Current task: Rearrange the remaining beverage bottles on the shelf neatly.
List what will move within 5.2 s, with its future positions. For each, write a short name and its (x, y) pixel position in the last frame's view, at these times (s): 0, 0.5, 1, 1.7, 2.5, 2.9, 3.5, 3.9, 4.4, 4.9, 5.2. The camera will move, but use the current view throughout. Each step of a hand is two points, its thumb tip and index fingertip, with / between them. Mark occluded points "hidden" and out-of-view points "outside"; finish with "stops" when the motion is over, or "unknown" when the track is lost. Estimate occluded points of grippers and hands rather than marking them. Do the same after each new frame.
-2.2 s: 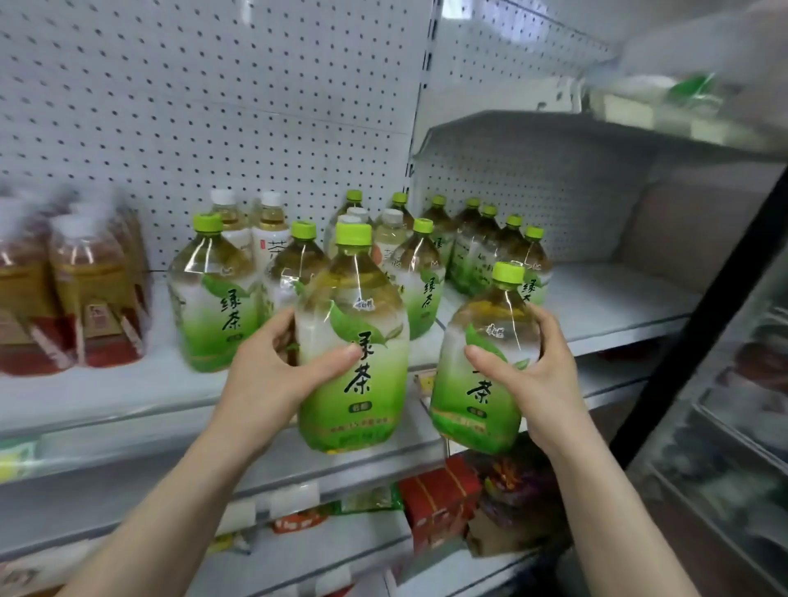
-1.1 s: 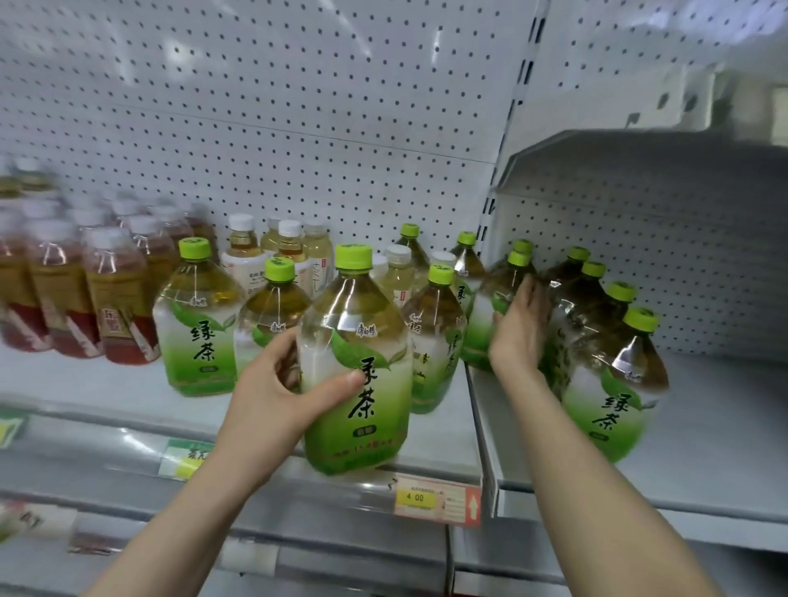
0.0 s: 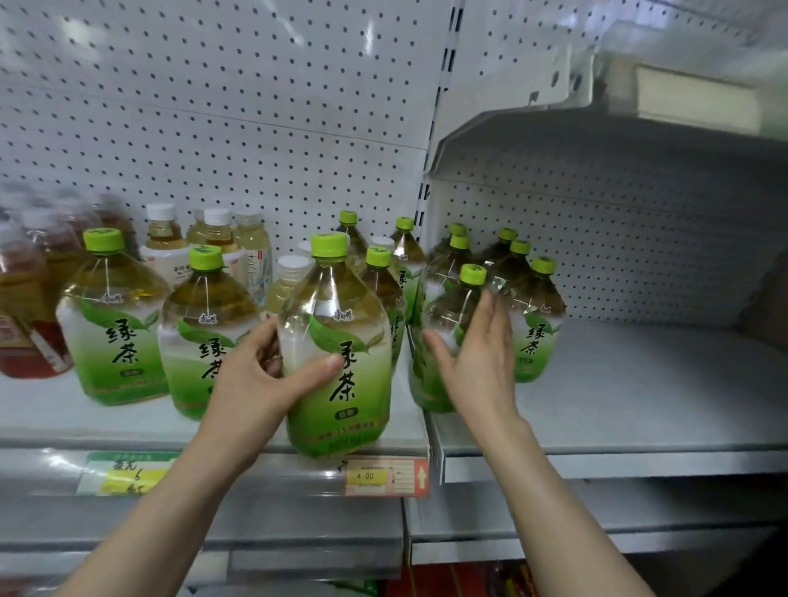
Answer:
large green tea bottle: (335, 354) (383, 369) (530, 359) (547, 356) stops
large green tea bottle: (453, 342) (459, 320) stops
large green tea bottle: (380, 308) (380, 308) (380, 308) (339, 346) (325, 331) (316, 312) (361, 327) (379, 297) stops
Cha Pi fruit tea bottle: (375, 270) (375, 270) (375, 270) (375, 270) (395, 327) (365, 346) (238, 350) (257, 338) (260, 337) (243, 346) (237, 358)
Cha Pi fruit tea bottle: (334, 262) (334, 262) (334, 262) (334, 262) (334, 262) (334, 262) (334, 262) (334, 262) (314, 277) (327, 234) (360, 217)
left hand: (344, 372)/(321, 331) (403, 389)/(366, 334) (414, 317)/(345, 266) (358, 353)/(319, 290) (350, 346)/(290, 290) (370, 346)/(371, 341) (247, 354)/(245, 343) (264, 347)/(259, 331) (262, 348)/(260, 327) (255, 353)/(245, 335) (245, 373)/(240, 342)
right hand: (425, 328)/(491, 284) (425, 285)/(448, 258) (502, 308)/(541, 289) (380, 262)/(399, 232) (387, 281)/(414, 255) (366, 262)/(368, 255) (323, 316)/(389, 262) (366, 294)/(409, 248) (329, 235)/(351, 210) (345, 199)/(363, 191) (393, 165)/(408, 157)

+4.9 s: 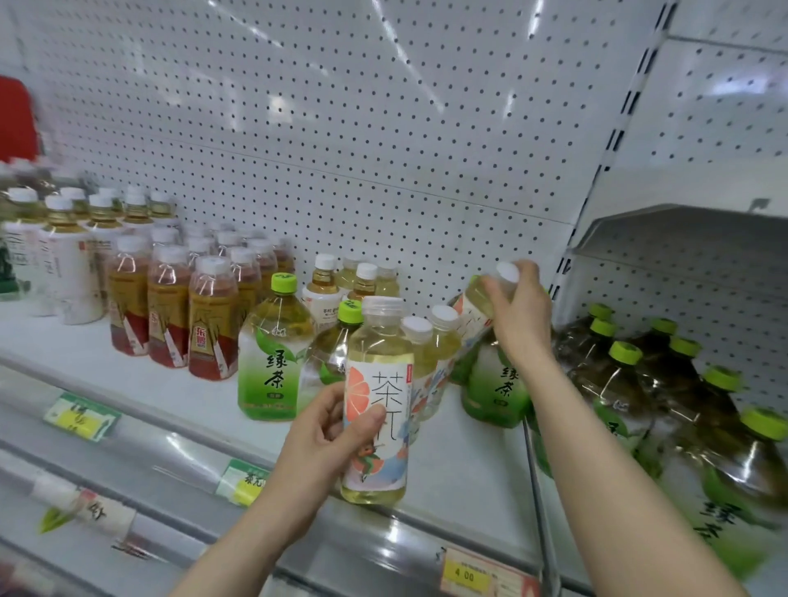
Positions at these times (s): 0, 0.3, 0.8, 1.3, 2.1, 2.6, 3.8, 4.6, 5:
large green tea bottle: (603, 412) (603, 412) (603, 412) (603, 412) (603, 412) (588, 417) (511, 404) stops
Cha Pi fruit tea bottle: (377, 404) (377, 434) (182, 248) (133, 179) (261, 256) (320, 299) (232, 327) (90, 281) (95, 155)
Cha Pi fruit tea bottle: (478, 314) (545, 326) (413, 200) (353, 274) hidden hidden hidden hidden hidden
Cha Pi fruit tea bottle: (438, 357) (438, 357) (438, 357) (438, 357) (438, 357) (438, 357) (436, 338) (411, 279) (407, 316)
left hand: (390, 416)/(378, 391) (380, 436)/(373, 398) (223, 264)/(239, 260) (211, 228)/(233, 232) (294, 282)/(319, 288) (320, 312)/(348, 305) (294, 339)/(311, 329) (161, 299)/(195, 279) (223, 211)/(222, 191)
right hand: (487, 272)/(505, 264) (556, 253)/(572, 245) (438, 140)/(459, 131) (382, 283)/(386, 271) (482, 363)/(541, 333) (562, 375)/(633, 352) (419, 327)/(432, 312) (408, 236)/(429, 233) (385, 298)/(415, 294)

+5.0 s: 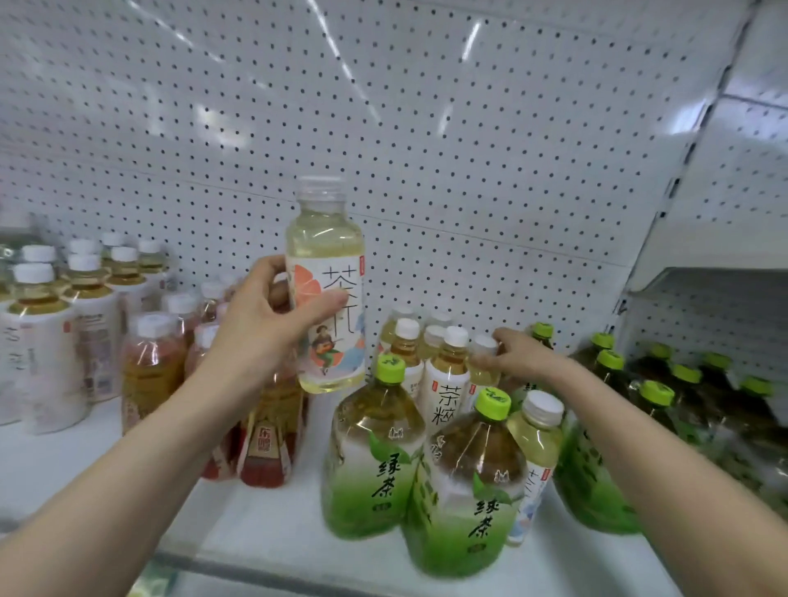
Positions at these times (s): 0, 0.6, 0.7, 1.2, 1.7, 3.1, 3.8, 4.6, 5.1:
Cha Pi fruit tea bottle: (326, 287) (359, 270) (359, 266) (437, 272) (456, 367) hidden hidden hidden hidden
white-label Cha Cui tea bottle: (447, 382) (447, 382) (447, 382) (500, 357) (596, 338) (347, 256) (218, 277) outside outside
white-label Cha Cui tea bottle: (405, 363) (405, 363) (405, 363) (405, 363) (405, 363) (404, 361) (409, 229) outside outside
left hand: (340, 297)/(318, 264) (376, 279)/(352, 253) (371, 274)/(351, 248) (449, 275)/(419, 221) (496, 413)/(487, 358) (364, 285)/(348, 261) (225, 305)/(241, 287) outside outside
right hand: (467, 360)/(488, 350) (451, 335)/(447, 334) (466, 305)/(462, 311) (526, 307)/(528, 308) (629, 284)/(626, 283) (390, 361)/(392, 334) (408, 91)/(389, 117) outside outside

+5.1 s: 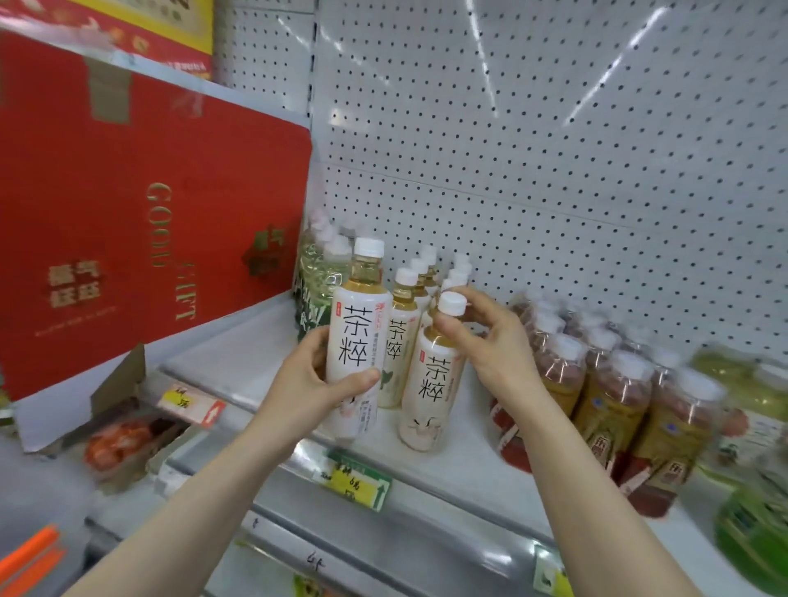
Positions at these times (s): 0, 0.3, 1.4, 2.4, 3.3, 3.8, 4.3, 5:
white-label Cha Cui tea bottle: (357, 345) (387, 359) (392, 363) (412, 352) stops
green sports drink bottle: hidden (313, 284) (313, 284) (313, 284) (282, 267) (279, 270) (276, 262) (271, 283)
green sports drink bottle: hidden (361, 274) (361, 274) (361, 274) (332, 275) (334, 278) (342, 279) (342, 289)
green sports drink bottle: hidden hidden (315, 276) (315, 276) (315, 276) (315, 276) (315, 276) (300, 267)
left hand: (375, 379)/(353, 332) (403, 393)/(376, 339) (392, 402)/(382, 352) (320, 226)/(319, 211) (296, 236)/(292, 219) (298, 242)/(299, 224) (299, 208)/(296, 213) (308, 227)/(310, 219)
right hand: (438, 318)/(438, 295) (441, 322)/(457, 295) (439, 321)/(457, 290) (396, 220)/(389, 209) (327, 236)/(336, 228) (327, 225)/(335, 229) (323, 236)/(332, 233) (327, 241)/(337, 226)

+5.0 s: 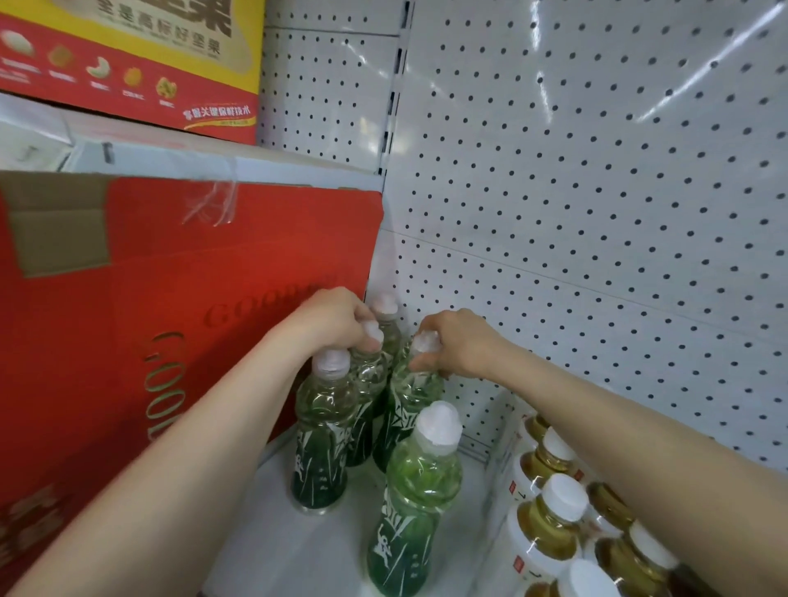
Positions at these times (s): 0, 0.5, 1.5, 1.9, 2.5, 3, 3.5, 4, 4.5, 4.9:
green sports drink bottle: (415, 505) (410, 492) (386, 447) (386, 447) (386, 447) hidden hidden hidden hidden hidden
green sports drink bottle: (324, 431) (326, 433) (333, 579) hidden hidden hidden hidden hidden hidden hidden
green sports drink bottle: (410, 396) (410, 376) (410, 376) hidden hidden hidden hidden hidden hidden hidden
left hand: (379, 344)/(380, 326) (354, 396)/(349, 349) outside outside outside outside unknown
right hand: (405, 365)/(415, 332) (407, 447)/(402, 399) outside outside outside outside unknown

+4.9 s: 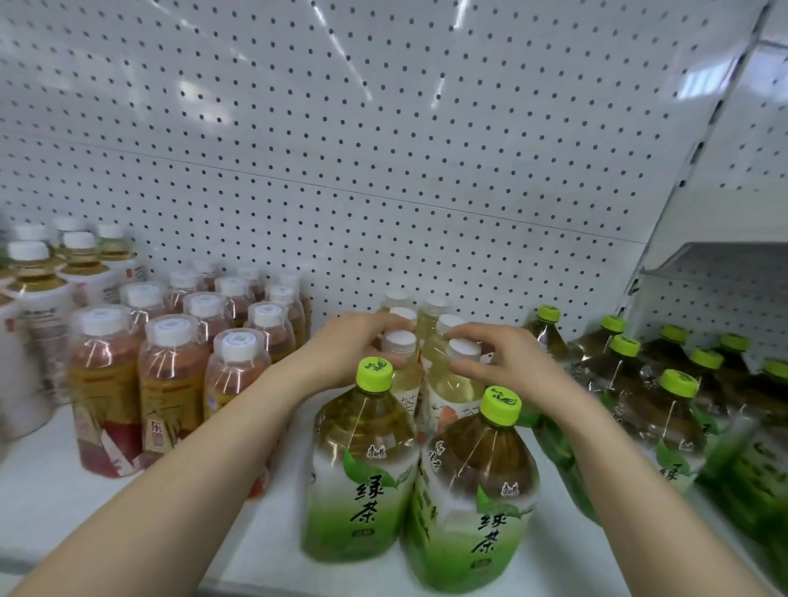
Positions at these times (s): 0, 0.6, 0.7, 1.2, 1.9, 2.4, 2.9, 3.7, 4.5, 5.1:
large green tea bottle: outside outside outside outside outside outside outside outside outside (676, 460)
large green tea bottle: (646, 449) (646, 449) (646, 449) (646, 449) (646, 449) (646, 449) (658, 459) (642, 425) (739, 448) (739, 448)
large green tea bottle: (600, 388) (600, 388) (600, 388) (600, 388) (600, 388) (600, 388) (600, 388) (560, 406) (591, 416) (591, 416)
large green tea bottle: (772, 440) (772, 440) (772, 440) (772, 440) (772, 440) (772, 440) (772, 440) (772, 440) (762, 426) (728, 461)
large green tea bottle with marked cap: (362, 465) (362, 465) (362, 465) (362, 465) (382, 444) (370, 433) stops
large green tea bottle with marked cap: (475, 495) (475, 495) (475, 495) (475, 495) (470, 458) (471, 447) stops
Cha Pi fruit tea bottle: (453, 391) (456, 392) (457, 391) (450, 363) stops
left hand: (408, 365)/(412, 328) (406, 361)/(413, 323) (401, 355)/(410, 323) (382, 325)/(391, 303) (383, 469)/(377, 358) (450, 459)/(466, 383) (716, 433)/(664, 388) (586, 370)/(565, 350) outside (754, 478)/(694, 399)
right hand: (446, 367)/(443, 339) (436, 359)/(466, 348) (445, 360)/(457, 344) (451, 353)/(448, 320) (480, 380)/(501, 382) (579, 415)/(591, 390) (725, 392)/(691, 401) (631, 361)/(634, 346) outside outside

